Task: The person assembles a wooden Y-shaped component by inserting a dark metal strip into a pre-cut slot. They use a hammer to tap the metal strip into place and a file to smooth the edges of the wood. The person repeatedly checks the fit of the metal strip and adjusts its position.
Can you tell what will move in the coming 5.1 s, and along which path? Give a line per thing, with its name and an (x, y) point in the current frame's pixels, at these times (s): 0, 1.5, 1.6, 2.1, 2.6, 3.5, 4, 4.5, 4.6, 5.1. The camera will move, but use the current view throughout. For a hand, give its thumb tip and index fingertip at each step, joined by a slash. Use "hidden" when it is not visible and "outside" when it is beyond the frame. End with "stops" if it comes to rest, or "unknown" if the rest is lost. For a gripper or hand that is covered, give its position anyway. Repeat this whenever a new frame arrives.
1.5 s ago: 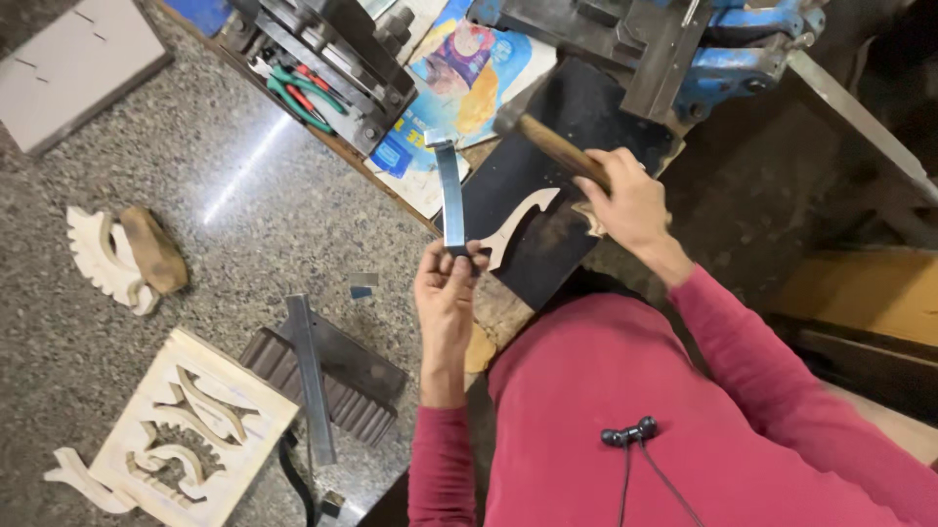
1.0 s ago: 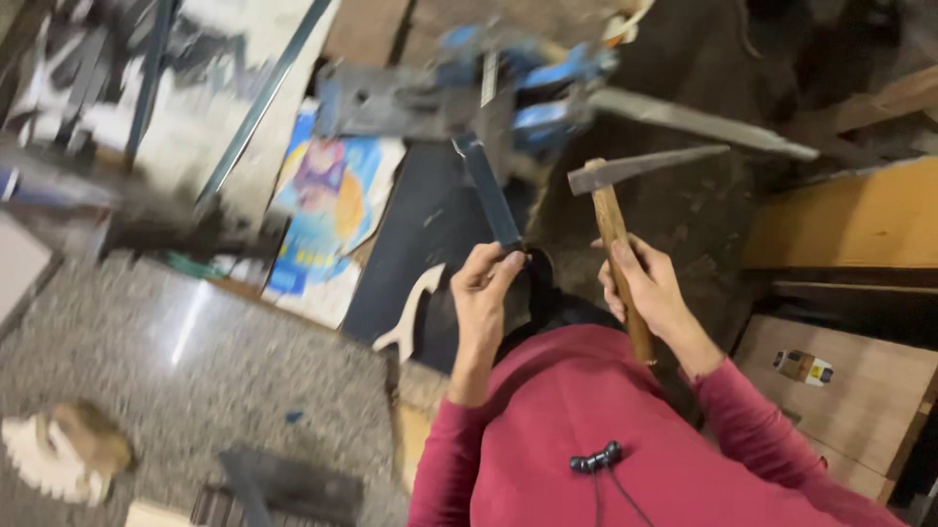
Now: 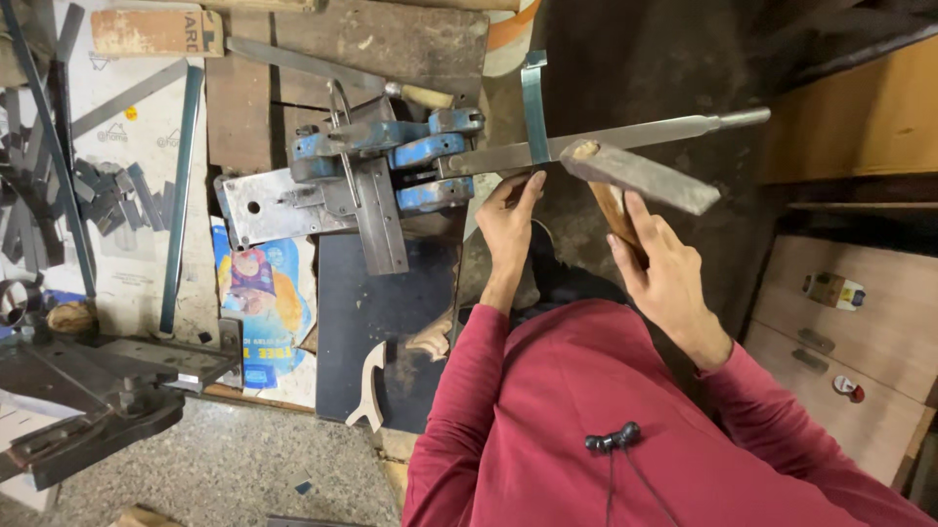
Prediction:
wooden-handled hammer: (617, 209) (618, 217) (612, 216) (585, 218) (576, 200) (401, 266) stops
curved dark blue metal strip: (535, 120) (546, 125) (544, 117) (539, 139) (553, 107) (322, 372) (352, 357) (357, 363) stops
Y-shaped wooden piece: (368, 385) (368, 385) (368, 385) (368, 385) (368, 385) (368, 385) (336, 358) (357, 360) stops
left hand: (540, 179)/(535, 178) (542, 184)/(535, 185) (541, 183)/(535, 185) (545, 181)/(533, 183) (543, 181)/(537, 180) (328, 425)/(317, 415) (356, 417)/(348, 404) (362, 398)/(340, 389) stops
right hand: (614, 243)/(632, 197) (603, 241)/(624, 204) (600, 239)/(614, 206) (593, 242)/(605, 203) (579, 237)/(586, 198) (400, 284)/(373, 268) (366, 350)/(324, 326) (371, 342)/(349, 333) stops

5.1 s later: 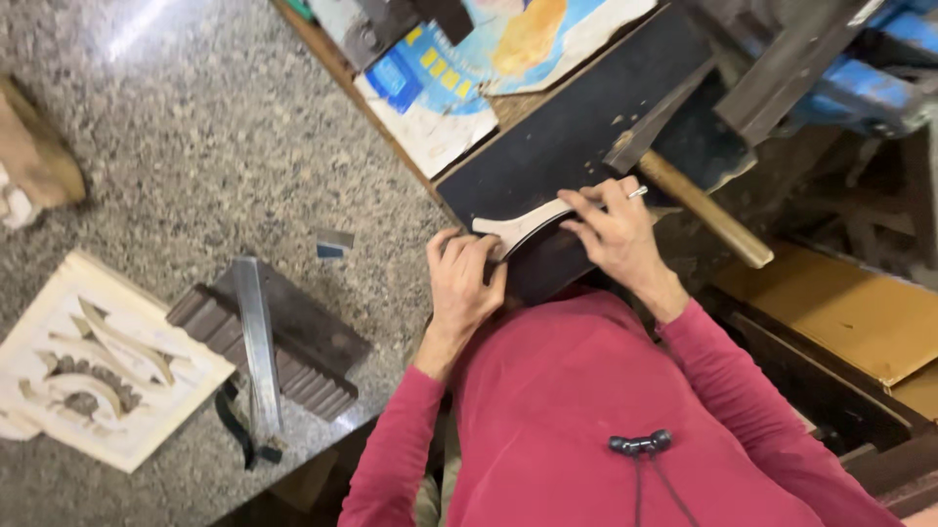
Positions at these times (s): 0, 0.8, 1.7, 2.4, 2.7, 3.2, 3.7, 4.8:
wooden-handled hammer: (680, 190) (680, 190) (680, 190) (680, 190) (680, 190) (680, 190) (686, 164) (646, 232)
curved dark blue metal strip: (533, 233) (538, 232) (533, 235) (531, 244) (533, 243) (538, 233) (548, 210) (505, 191)
Y-shaped wooden piece: (528, 222) (531, 223) (521, 226) (518, 235) (520, 238) (529, 231) (496, 341) (496, 341)
left hand: (499, 258)/(495, 240) (512, 252)/(498, 234) (512, 255)/(492, 237) (509, 256)/(494, 241) (514, 258)/(498, 241) (509, 256)/(501, 239) (504, 245)/(505, 244) (467, 252)/(471, 244)
right hand: (569, 224)/(565, 191) (569, 225)/(566, 195) (567, 229)/(563, 200) (565, 232)/(561, 205) (567, 233)/(563, 206) (572, 228)/(571, 201) (640, 192)/(674, 150) (653, 281)/(662, 246)

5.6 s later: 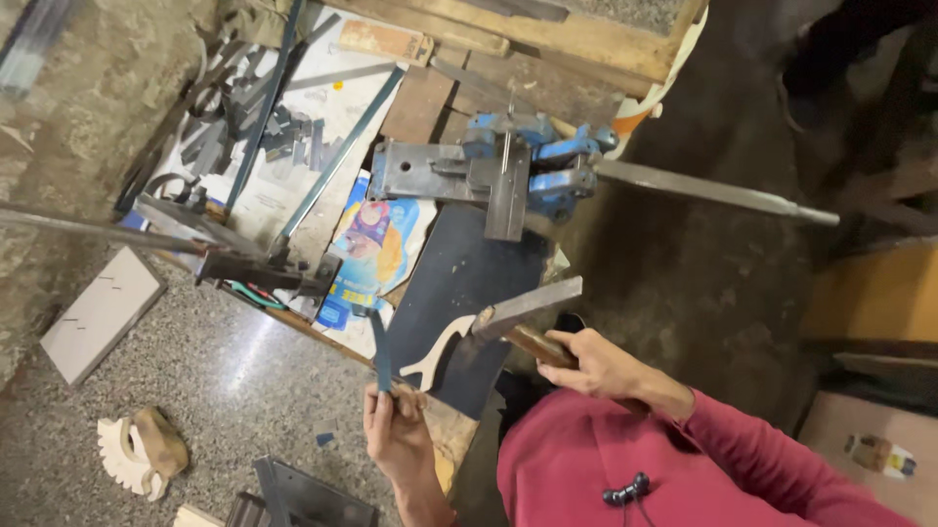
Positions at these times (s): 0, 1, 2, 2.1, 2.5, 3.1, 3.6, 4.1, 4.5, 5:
wooden-handled hammer: (539, 344) (671, 385) (703, 333) (696, 323) (693, 314) (680, 309) (718, 314) (682, 309) (723, 342) (657, 347)
curved dark blue metal strip: (381, 353) (583, 266) (670, 242) (666, 236) (669, 231) (670, 229) (672, 227) (671, 224) (646, 228) (504, 301)
left hand: (380, 399)/(385, 398) (586, 330)/(591, 317) (653, 287)/(643, 281) (653, 286)/(643, 280) (657, 280)/(647, 274) (659, 277)/(649, 271) (657, 278)/(646, 274) (656, 274)/(646, 271) (637, 273)/(630, 263) (525, 356)/(514, 346)
right hand: (541, 374)/(542, 364) (657, 413)/(654, 403) (704, 359)/(725, 321) (699, 355)/(717, 318) (693, 334)/(702, 310) (691, 335)/(708, 306) (707, 330)/(727, 302) (686, 334)/(710, 306) (721, 365)/(739, 328) (663, 376)/(651, 321)

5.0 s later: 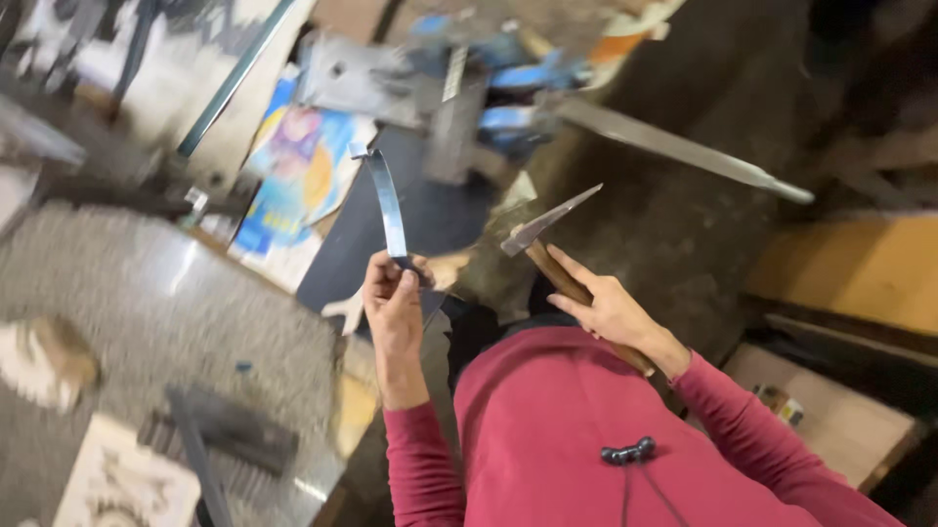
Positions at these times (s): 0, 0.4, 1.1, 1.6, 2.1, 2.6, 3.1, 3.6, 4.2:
wooden-handled hammer: (554, 271) (437, 256) (418, 220) stops
curved dark blue metal strip: (390, 212) (291, 312) (346, 303) (356, 308) (356, 309) (350, 309) (327, 296) (328, 273) (349, 275)
Y-shaped wooden piece: (356, 305) (356, 305) (325, 298) (343, 300) (346, 303) (341, 303) (318, 283) (320, 271) (351, 270)
left hand: (409, 274)/(398, 262) (289, 340)/(292, 336) (337, 337)/(321, 327) (345, 336)/(329, 327) (344, 331)/(328, 325) (347, 330)/(331, 323) (304, 311)/(298, 312) (313, 286)/(310, 291) (344, 296)/(331, 296)
right hand: (551, 301)/(550, 244) (428, 269)/(414, 228) (369, 293)/(352, 266) (381, 292)/(364, 271) (385, 294)/(367, 274) (364, 303)/(345, 281) (321, 307)/(314, 300) (335, 276)/(336, 268) (373, 276)/(360, 243)

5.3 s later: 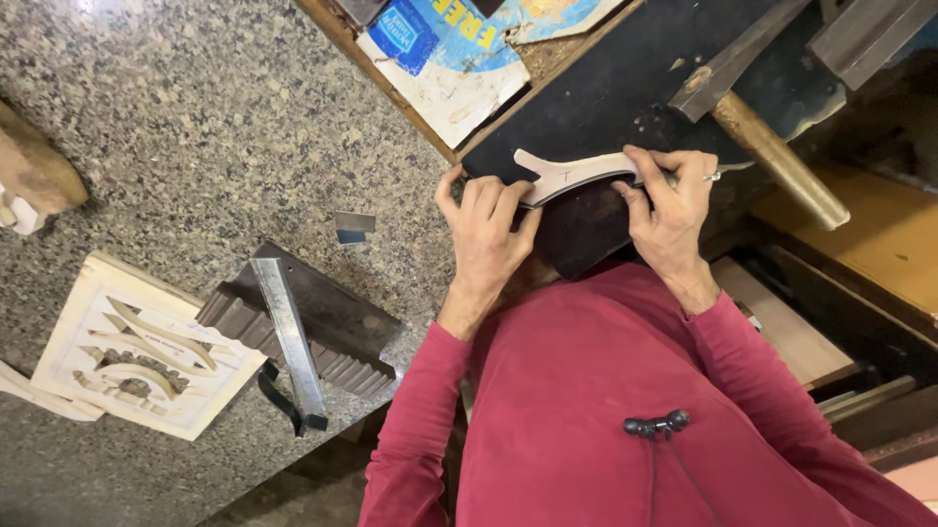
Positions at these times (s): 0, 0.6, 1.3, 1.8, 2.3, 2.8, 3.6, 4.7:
wooden-handled hammer: (758, 139) (758, 139) (775, 121) (874, 54) outside hidden hidden outside
curved dark blue metal strip: (572, 186) (576, 189) (486, 278) outside hidden outside outside outside
Y-shaped wooden piece: (575, 171) (579, 172) (582, 118) stops
left hand: (538, 205)/(527, 186) (538, 210)/(528, 191) (483, 235)/(480, 228) outside outside outside outside outside
right hand: (620, 184)/(630, 150) (622, 186)/(632, 154) (756, 142)/(812, 106) (824, 111)/(818, 69) outside unknown

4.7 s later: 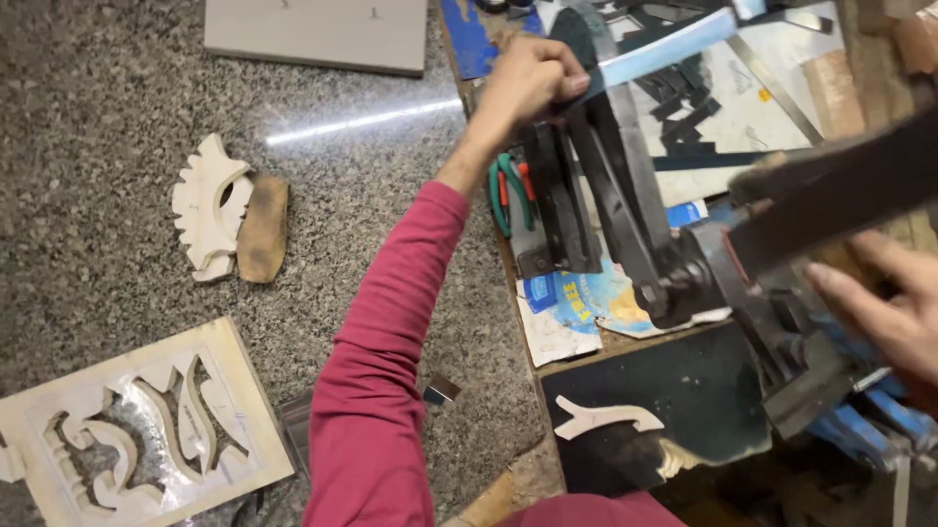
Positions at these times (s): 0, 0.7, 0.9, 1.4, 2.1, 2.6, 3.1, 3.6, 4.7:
wooden-handled hammer: (835, 252) (693, 371) (703, 393) (703, 393) (703, 393) (703, 393) (703, 393) (703, 393) hidden
curved dark blue metal strip: (657, 54) (544, 412) (557, 440) (601, 410) (589, 404) (590, 405) (593, 410) (627, 429) (365, 516)
Y-shaped wooden piece: (605, 416) (605, 416) (605, 416) (598, 398) (589, 393) (592, 394) (595, 399) (613, 391) (613, 391)
left hand: (578, 76)/(581, 77) (493, 431)/(510, 420) (528, 444)/(550, 433) (563, 424)/(564, 409) (562, 415)/(561, 400) (564, 412)/(561, 404) (563, 422)/(563, 408) (593, 466)/(579, 449) outside
right hand: (815, 279)/(820, 220) (702, 412)/(720, 385) (661, 452)/(686, 403) (628, 411)/(643, 389) (616, 407)/(628, 385) (618, 406)/(629, 385) (621, 411)/(631, 389) (677, 416)/(676, 414) (665, 438)/(676, 425)

